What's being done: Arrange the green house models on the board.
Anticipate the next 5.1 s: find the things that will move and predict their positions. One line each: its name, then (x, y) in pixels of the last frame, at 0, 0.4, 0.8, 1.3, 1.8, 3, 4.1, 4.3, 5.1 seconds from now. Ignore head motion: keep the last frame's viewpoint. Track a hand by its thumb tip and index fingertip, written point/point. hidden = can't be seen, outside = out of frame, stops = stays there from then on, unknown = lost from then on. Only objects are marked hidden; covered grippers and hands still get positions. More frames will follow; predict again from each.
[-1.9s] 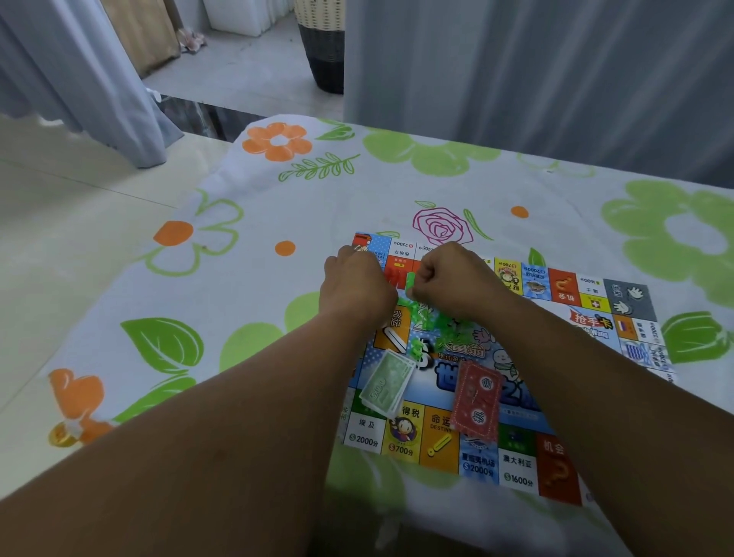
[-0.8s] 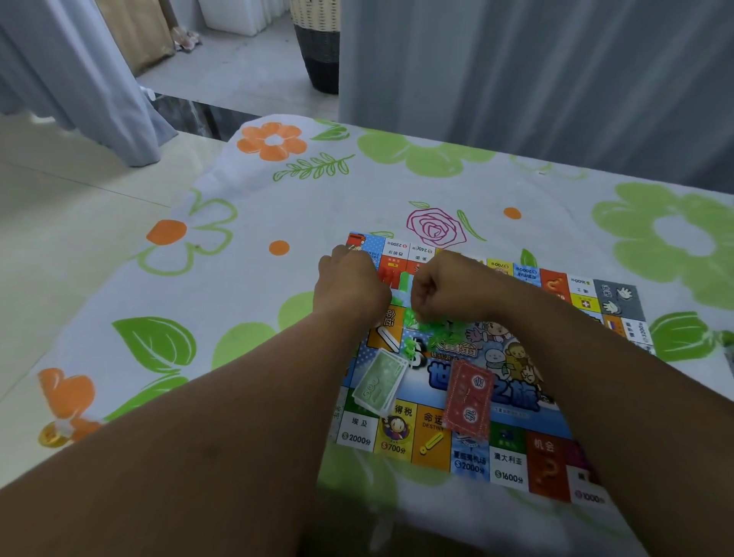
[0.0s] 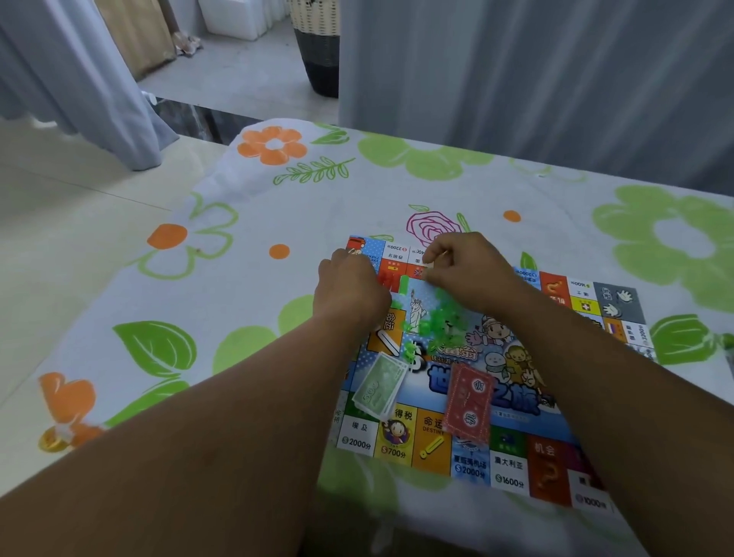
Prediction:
small green house model: (427, 269) (413, 284) stops
small green house model: hidden hidden hidden hidden hidden (416, 293) (433, 286) (437, 285) hidden
right hand: (425, 272)/(426, 268) (410, 290)/(422, 282) (423, 280)/(420, 281) (425, 281)/(417, 280) (428, 319)/(412, 310) (415, 298)/(420, 288) (451, 272)/(436, 274) (445, 286)/(436, 284) (446, 281)/(443, 282)

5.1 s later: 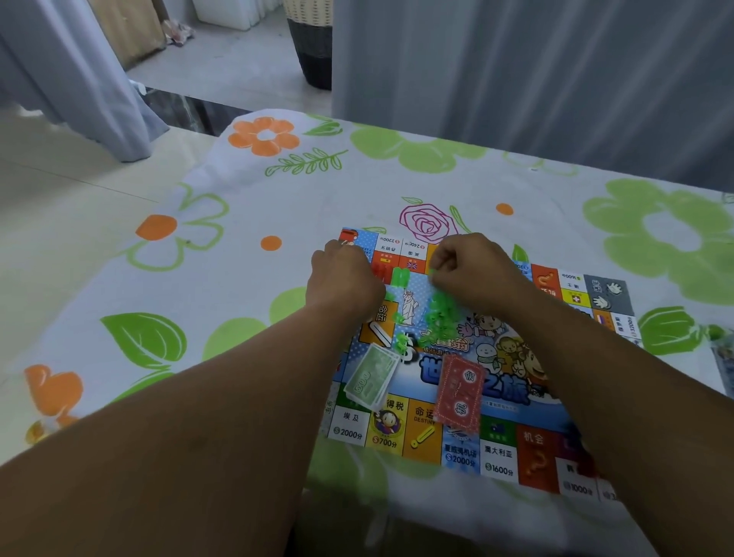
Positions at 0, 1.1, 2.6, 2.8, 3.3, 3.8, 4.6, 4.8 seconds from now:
small green house model: hidden hidden hidden hidden (434, 300) (437, 290) (433, 285) (433, 285)
right hand: (438, 273)/(435, 274) (421, 274)/(421, 282) (426, 273)/(415, 270) (427, 274)/(417, 271) (442, 295)/(428, 291) (438, 288)/(436, 287) (442, 273)/(440, 281) (452, 280)/(437, 275)

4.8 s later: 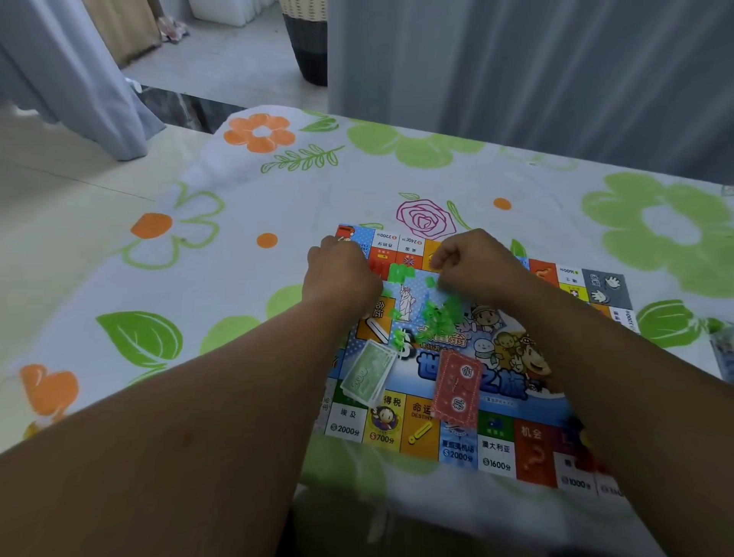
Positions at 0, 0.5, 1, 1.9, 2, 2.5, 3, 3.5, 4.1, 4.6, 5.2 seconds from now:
small green house model: (431, 281) (421, 274) stops
small green house model: hidden hidden hidden (456, 284) (451, 280) (439, 273) (436, 273) (426, 274) stops
small green house model: hidden hidden hidden hidden hidden hidden hidden hidden (446, 302) (452, 304) (465, 296)
right hand: (449, 275)/(434, 271) (426, 275)/(423, 272) (426, 274)/(422, 273) (459, 283)/(460, 279) (460, 273)/(459, 276) (450, 268)/(449, 270) (450, 273)/(438, 275) (441, 274)/(430, 273) (445, 297)/(459, 297) (465, 312)/(451, 301) (472, 293)/(472, 302)

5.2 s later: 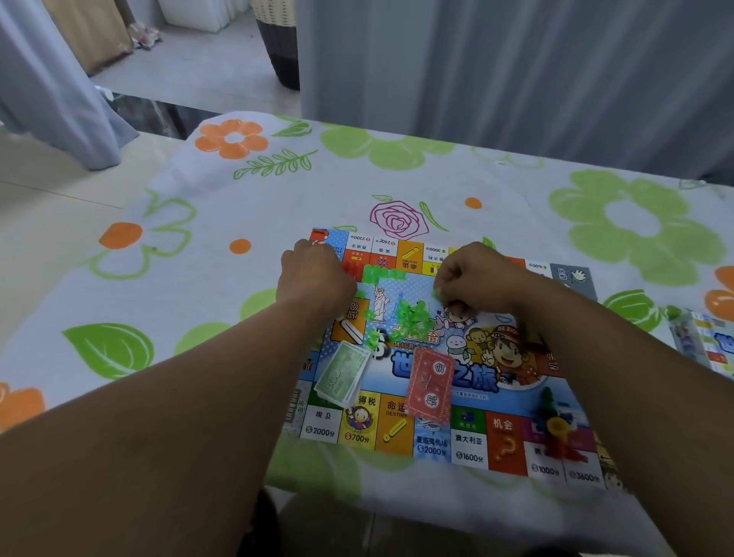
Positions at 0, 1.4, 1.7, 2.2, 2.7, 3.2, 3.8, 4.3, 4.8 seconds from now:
small green house model: (438, 294) (406, 276) stops
small green house model: hidden hidden hidden hidden (429, 298) (430, 283) (416, 277) stops
right hand: (444, 291)/(444, 299) (404, 278)/(416, 276) (402, 279)/(416, 276) (430, 278)/(417, 276) (432, 296)/(430, 296) (441, 285)/(424, 275) (423, 278)/(415, 271) (428, 276)/(415, 265) (414, 319)/(425, 313)

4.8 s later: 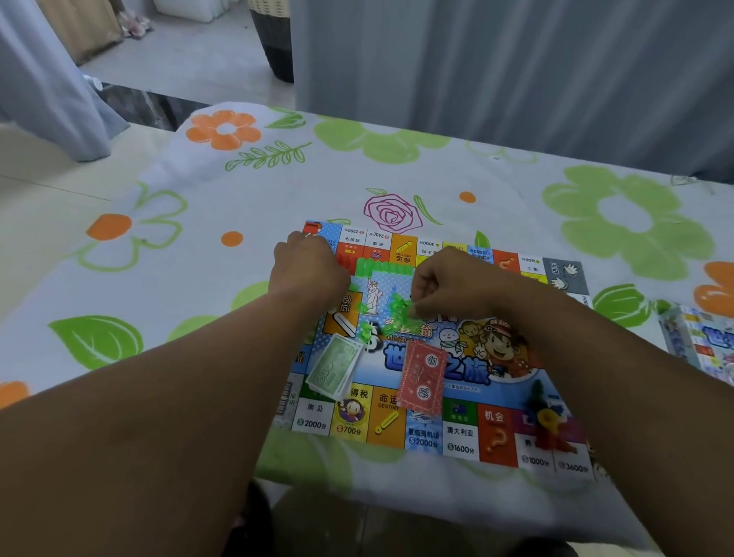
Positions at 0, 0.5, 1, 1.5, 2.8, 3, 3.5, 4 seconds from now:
small green house model: (409, 307) (428, 278) (423, 277) (418, 271) stops
small green house model: hidden hidden hidden hidden (427, 303) (435, 299) (437, 289) (427, 273)
right hand: (407, 313)/(418, 306) (426, 284)/(430, 275) (430, 275)/(424, 273) (421, 273)/(422, 266) (430, 306)/(431, 299) (435, 297)/(437, 299) (442, 292)/(436, 285) (434, 274)/(429, 268)

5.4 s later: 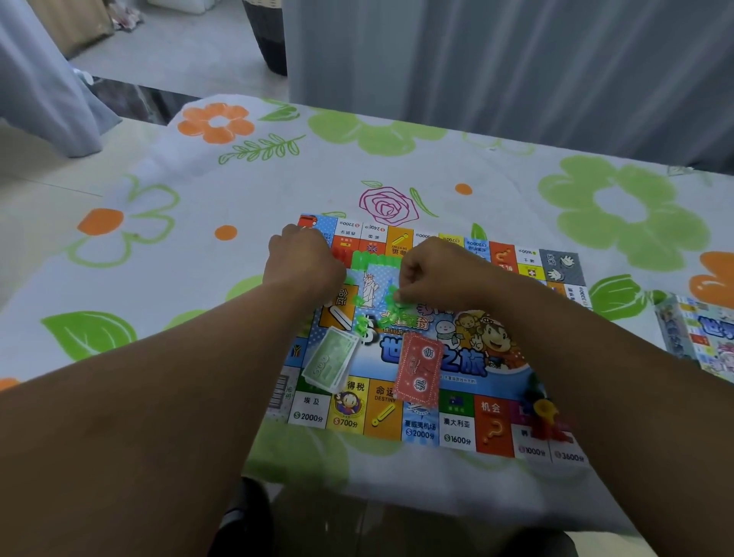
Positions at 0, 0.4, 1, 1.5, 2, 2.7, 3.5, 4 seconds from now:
small green house model: (396, 295) (436, 275) (430, 268) stops
right hand: (393, 295)/(407, 294) (434, 272)/(449, 281) (430, 272)/(434, 263) (442, 268)/(432, 257) (441, 266)/(430, 258) (428, 258)/(422, 254) (431, 287)/(432, 291) (440, 299)/(441, 286)

